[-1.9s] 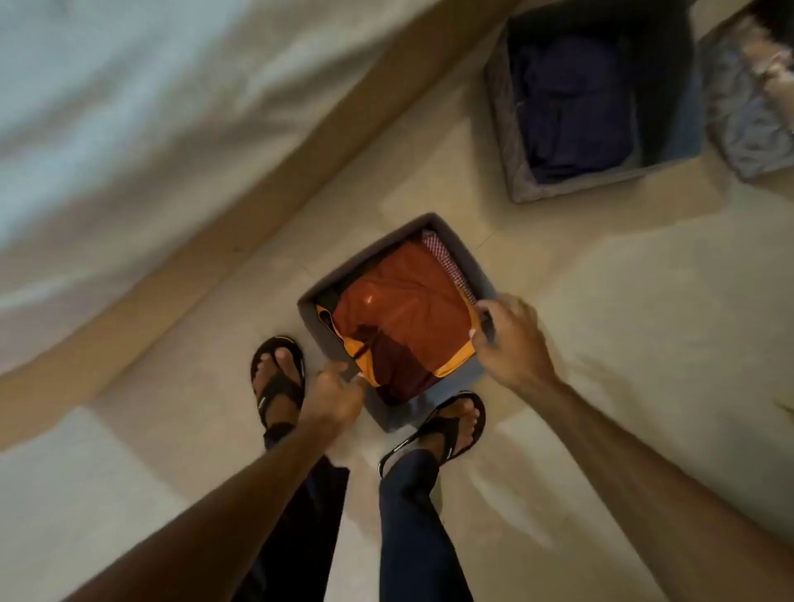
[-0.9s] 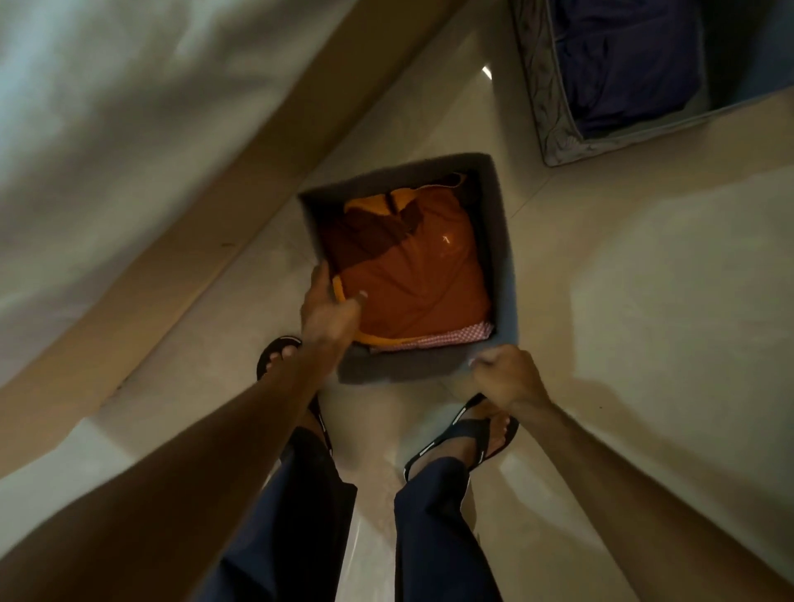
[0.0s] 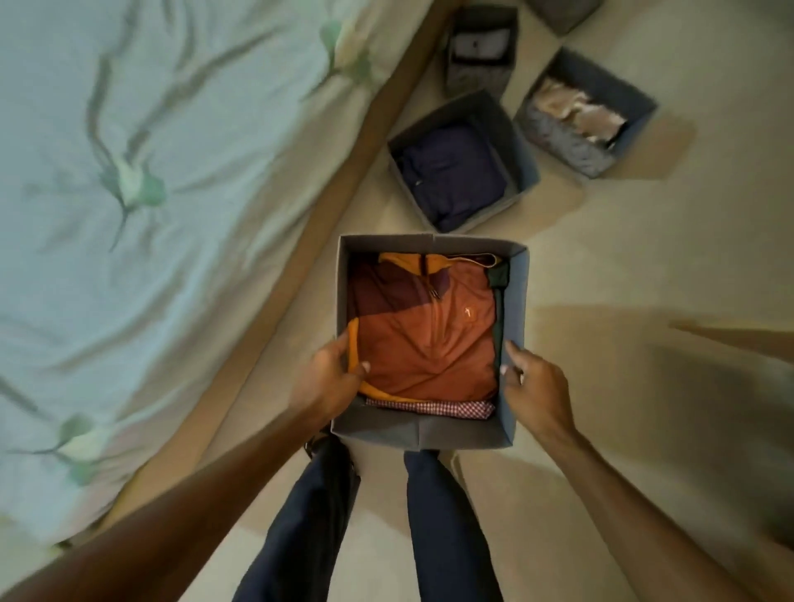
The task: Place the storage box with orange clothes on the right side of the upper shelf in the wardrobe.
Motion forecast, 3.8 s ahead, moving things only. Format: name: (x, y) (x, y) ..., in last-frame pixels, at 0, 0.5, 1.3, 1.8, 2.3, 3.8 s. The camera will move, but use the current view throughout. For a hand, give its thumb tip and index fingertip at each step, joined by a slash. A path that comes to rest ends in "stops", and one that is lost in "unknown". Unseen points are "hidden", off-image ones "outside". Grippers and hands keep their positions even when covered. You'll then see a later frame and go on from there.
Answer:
storage box with orange clothes: (429, 340) outside hidden hidden hidden hidden
left hand: (369, 359)/(359, 321) (593, 390)/(574, 261) unknown
right hand: (511, 367)/(511, 338) outside unknown

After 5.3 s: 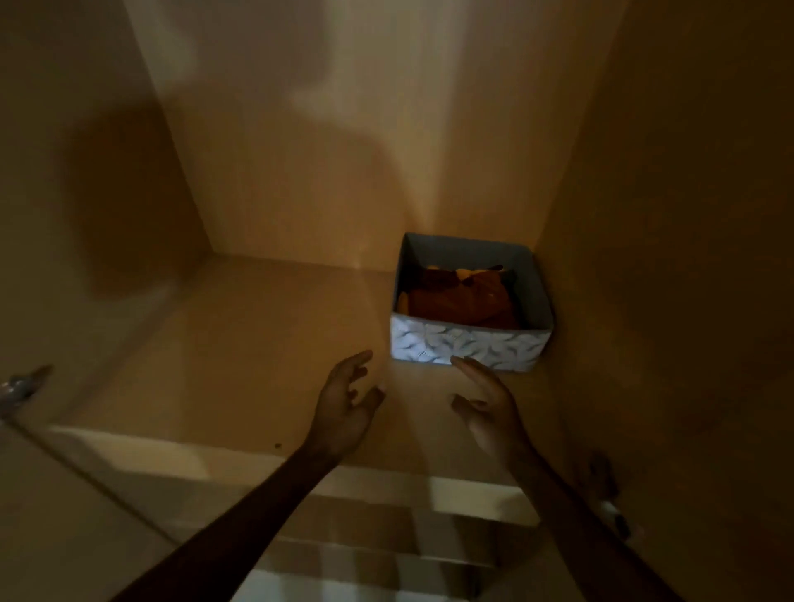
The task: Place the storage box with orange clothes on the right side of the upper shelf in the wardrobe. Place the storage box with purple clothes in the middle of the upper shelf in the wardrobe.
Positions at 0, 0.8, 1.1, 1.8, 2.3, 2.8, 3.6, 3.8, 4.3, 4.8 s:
left hand: (381, 387)/(369, 352) outside outside unknown
right hand: (448, 394)/(452, 359) outside outside unknown

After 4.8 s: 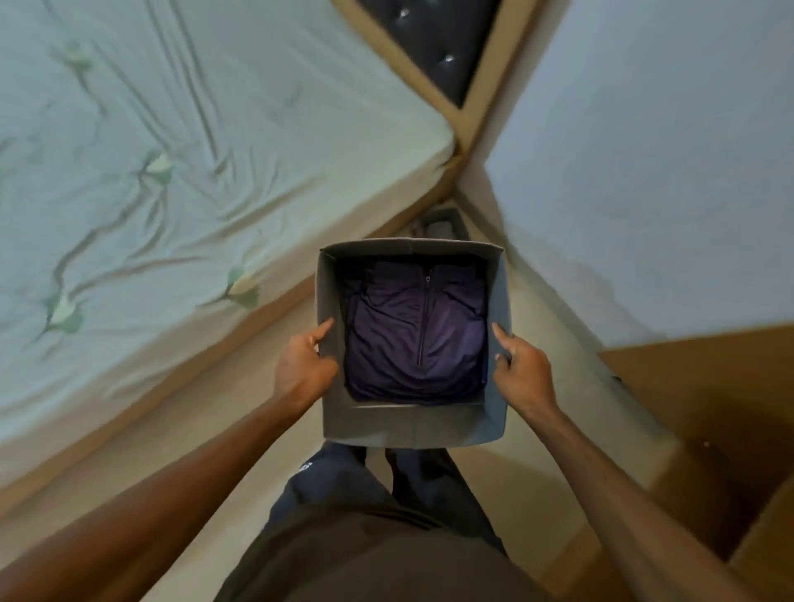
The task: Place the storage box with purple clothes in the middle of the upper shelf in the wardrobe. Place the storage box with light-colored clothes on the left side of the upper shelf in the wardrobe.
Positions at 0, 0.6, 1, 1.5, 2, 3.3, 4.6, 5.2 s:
storage box with purple clothes: (413, 341) (674, 409) outside outside outside outside outside outside
left hand: (330, 362)/(332, 317) (630, 361)/(656, 323) outside outside outside outside outside outside
right hand: (503, 355)/(500, 322) outside outside outside outside outside outside outside

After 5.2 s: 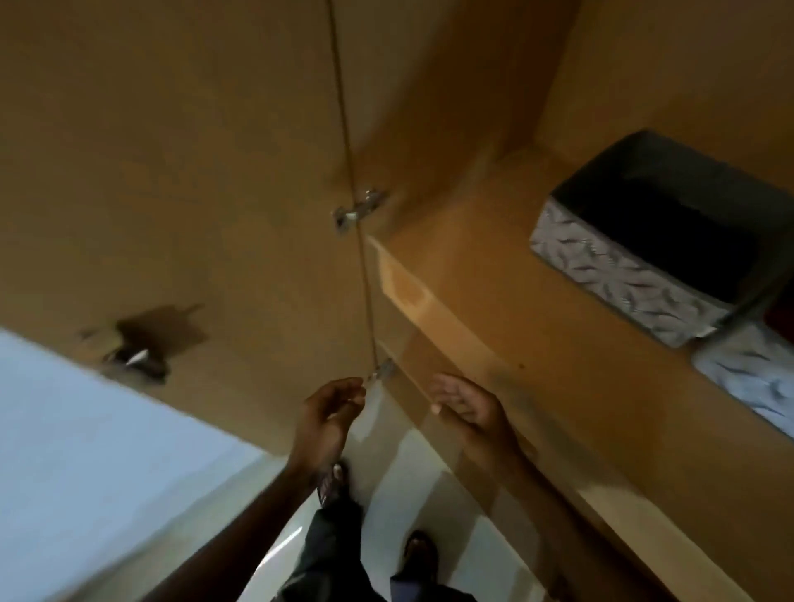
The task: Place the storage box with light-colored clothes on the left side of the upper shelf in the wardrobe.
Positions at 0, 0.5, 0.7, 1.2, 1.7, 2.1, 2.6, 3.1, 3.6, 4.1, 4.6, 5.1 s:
storage box with light-colored clothes: hidden outside outside outside outside outside outside outside outside (262, 545) (402, 381) (445, 255)
left hand: (361, 403)/(364, 386) outside outside outside outside outside outside outside outside outside/(186, 582) (339, 378)/(342, 393) (409, 222)/(403, 232)
right hand: (433, 406)/(430, 378) (238, 587)/(225, 564) outside outside outside outside outside outside outside (331, 572)/(328, 507) (474, 399)/(468, 345) (496, 261)/(487, 249)

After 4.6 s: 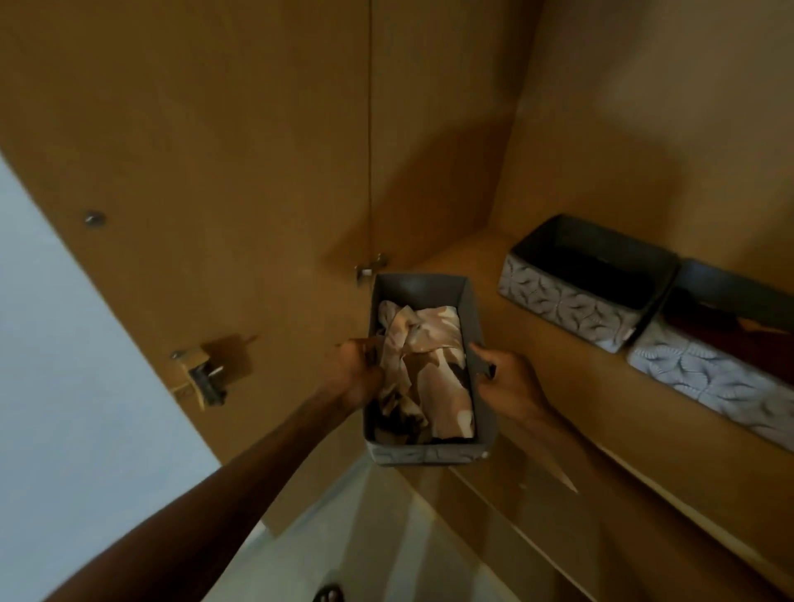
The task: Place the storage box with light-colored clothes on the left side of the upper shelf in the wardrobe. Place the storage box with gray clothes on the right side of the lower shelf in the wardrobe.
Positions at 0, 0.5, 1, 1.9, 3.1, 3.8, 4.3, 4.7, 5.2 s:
storage box with light-colored clothes: (427, 370) (441, 296) (451, 268) (482, 239) (490, 234) stops
left hand: (391, 355)/(392, 368) (414, 271)/(410, 278) (431, 280)/(447, 235) (438, 291)/(463, 227) (447, 265)/(442, 262) (317, 415)/(316, 398) outside outside outside
right hand: (481, 374)/(471, 339) (479, 293)/(471, 286) (454, 292)/(474, 250) (475, 289)/(480, 239) (455, 279)/(469, 251) (376, 389)/(377, 365) outside/(151, 599) outside outside

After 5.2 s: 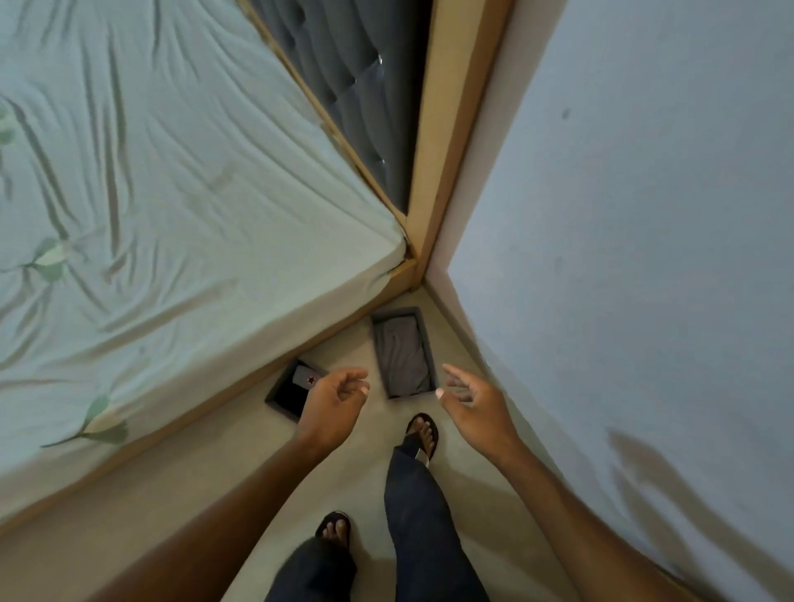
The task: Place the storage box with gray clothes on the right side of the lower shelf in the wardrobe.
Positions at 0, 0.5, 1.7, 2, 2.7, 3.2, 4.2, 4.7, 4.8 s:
storage box with gray clothes: (403, 353) (403, 353) (395, 442) (418, 550) outside outside hidden hidden hidden
left hand: (364, 388)/(367, 373) (385, 363)/(383, 356) (348, 452)/(354, 444) (358, 550)/(382, 514) outside outside unknown
right hand: (439, 390)/(444, 362) (426, 365)/(428, 354) (432, 485)/(439, 462) outside outside unknown

